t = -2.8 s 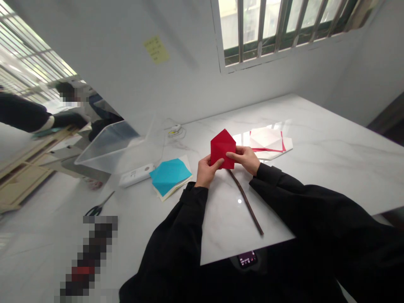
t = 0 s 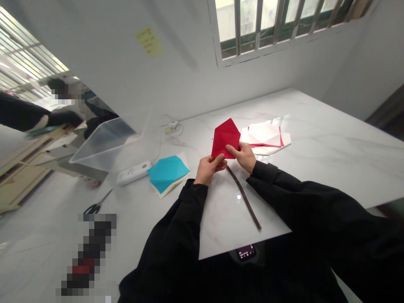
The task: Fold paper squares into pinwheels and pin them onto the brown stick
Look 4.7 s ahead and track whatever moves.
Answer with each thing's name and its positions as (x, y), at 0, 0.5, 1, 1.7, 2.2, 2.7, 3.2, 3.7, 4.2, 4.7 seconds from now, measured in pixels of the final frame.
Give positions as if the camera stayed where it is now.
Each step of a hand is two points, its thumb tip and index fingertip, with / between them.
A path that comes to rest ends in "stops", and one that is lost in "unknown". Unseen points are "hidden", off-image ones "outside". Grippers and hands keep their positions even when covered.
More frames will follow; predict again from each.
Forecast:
red paper square: (226, 140) (223, 142) (223, 142) (224, 142) (226, 140) (226, 142) (221, 151) (220, 158) stops
left hand: (226, 154)/(225, 160) (231, 158)/(229, 161) (234, 160)/(232, 163) (235, 160)/(232, 166) (231, 158)/(229, 164) (221, 154)/(218, 157) (221, 157)/(221, 153) stops
right hand: (225, 145)/(225, 148) (224, 148)/(224, 149) (223, 148)/(224, 150) (224, 148)/(225, 151) (226, 145)/(226, 148) (224, 148)/(225, 149) (223, 151)/(223, 154) (228, 149)/(223, 146) (225, 153)/(221, 150) (223, 155)/(218, 149)

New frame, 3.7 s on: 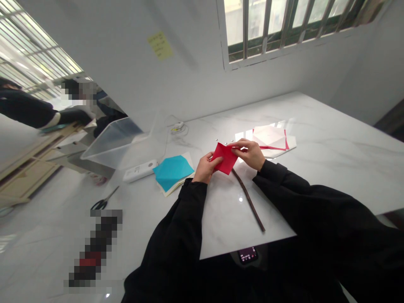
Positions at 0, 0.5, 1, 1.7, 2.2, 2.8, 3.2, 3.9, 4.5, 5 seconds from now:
red paper square: (225, 158) (226, 161) (226, 159) (227, 158) (217, 153) (216, 151) (218, 154) (225, 159) (225, 157) (228, 157)
left hand: (226, 157)/(222, 153) (228, 160)/(224, 155) (227, 158)/(225, 154) (229, 158)/(224, 153) (218, 152)/(208, 144) (217, 151)/(205, 141) (221, 154)/(210, 142) (228, 158)/(219, 145) (227, 158)/(218, 145) (228, 158)/(222, 149)
right hand: (233, 149)/(228, 147) (230, 153)/(226, 151) (228, 155)/(224, 150) (227, 156)/(228, 147) (227, 155)/(231, 160) (227, 159)/(231, 165) (228, 158)/(230, 161) (233, 146)/(236, 150) (227, 156)/(228, 156) (227, 158)/(228, 158)

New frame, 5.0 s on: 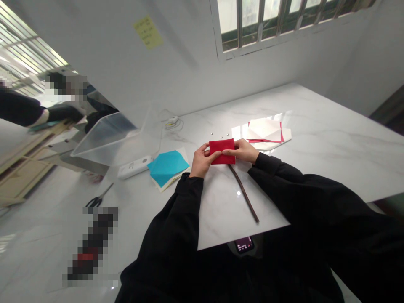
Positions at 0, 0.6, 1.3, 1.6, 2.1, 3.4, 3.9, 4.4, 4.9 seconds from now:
red paper square: (222, 151) (222, 151) (214, 149) (199, 145) (203, 145) (216, 150) stops
small metal pin: (222, 136) (222, 136) (222, 136) (222, 136) (220, 137) (227, 141) (219, 153) stops
left hand: (222, 152)/(216, 144) (222, 152)/(219, 146) (214, 149)/(210, 144) (199, 145)/(195, 143) (203, 145)/(199, 143) (217, 150)/(214, 146) (219, 152)/(217, 147) stops
right hand: (222, 153)/(223, 152) (222, 153)/(223, 153) (225, 145)/(227, 149) (232, 146)/(231, 142) (222, 136)/(223, 135) (229, 141)/(231, 139) (222, 154)/(221, 153) stops

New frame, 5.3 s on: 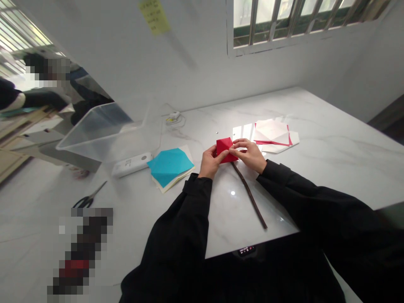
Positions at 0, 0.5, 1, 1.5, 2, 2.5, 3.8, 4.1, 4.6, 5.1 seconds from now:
red paper square: (226, 150) (228, 147) (229, 147) (229, 148) (229, 148) (230, 148) (228, 149) (232, 145) (241, 139) (241, 139)
brown stick: (247, 188) (247, 188) (247, 188) (247, 188) (247, 188) (247, 188) (247, 188) (247, 188) (247, 188) (214, 186)
left hand: (230, 151)/(227, 145) (230, 150)/(228, 144) (230, 148)/(227, 143) (231, 148)/(227, 143) (232, 149)/(228, 144) (231, 149)/(228, 144) (229, 148)/(225, 144) (221, 141)/(220, 140) (230, 152)/(221, 146) (223, 156)/(221, 146)
right hand: (229, 150)/(230, 151) (229, 149)/(230, 150) (231, 148)/(239, 127) (231, 148)/(236, 135) (230, 148)/(234, 142) (230, 149)/(235, 143) (229, 150)/(231, 142) (232, 147)/(230, 143) (242, 140)/(241, 139) (242, 139)/(240, 139)

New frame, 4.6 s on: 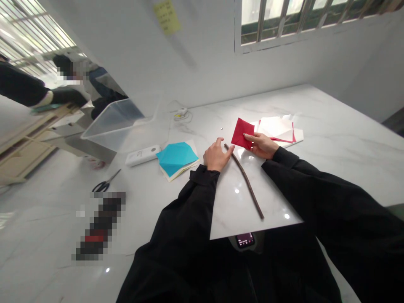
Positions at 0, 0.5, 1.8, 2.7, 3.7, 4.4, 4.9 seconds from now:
red paper square: (243, 134) (244, 134) (252, 138) (246, 135) (242, 136) (239, 133) (229, 128)
brown stick: (246, 179) (215, 177) (225, 176) (229, 184) (233, 185) (216, 181) (213, 178)
small metal pin: hidden hidden hidden hidden hidden (241, 133) (230, 127)
left hand: (232, 147)/(225, 141) (225, 151)/(224, 141) (239, 150)/(244, 135) (240, 149)/(240, 137) (238, 148)/(234, 142) (230, 152)/(228, 150) (222, 148)/(221, 146)
right hand: (244, 135)/(243, 134) (244, 134)/(243, 135) (251, 140)/(250, 139) (249, 136)/(242, 135) (242, 136)/(238, 136) (252, 123)/(250, 120) (246, 130)/(247, 143)

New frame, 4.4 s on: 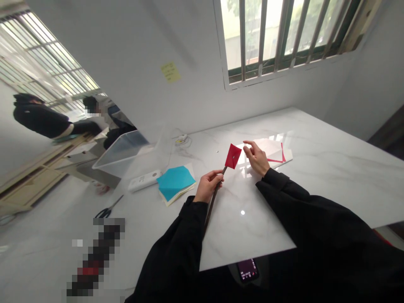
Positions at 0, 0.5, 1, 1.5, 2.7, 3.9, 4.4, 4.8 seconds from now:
red paper square: (233, 157) (224, 152) (230, 156) (227, 154) (226, 156) stops
small metal pin: (234, 157) (224, 152) (231, 155) (228, 153) (227, 155) stops
left hand: (225, 175)/(224, 172) (217, 171)/(217, 169) (223, 174)/(221, 172) stops
right hand: (244, 147)/(243, 143) (240, 152)/(243, 165) (243, 147)/(241, 141) (242, 152)/(244, 162) unknown

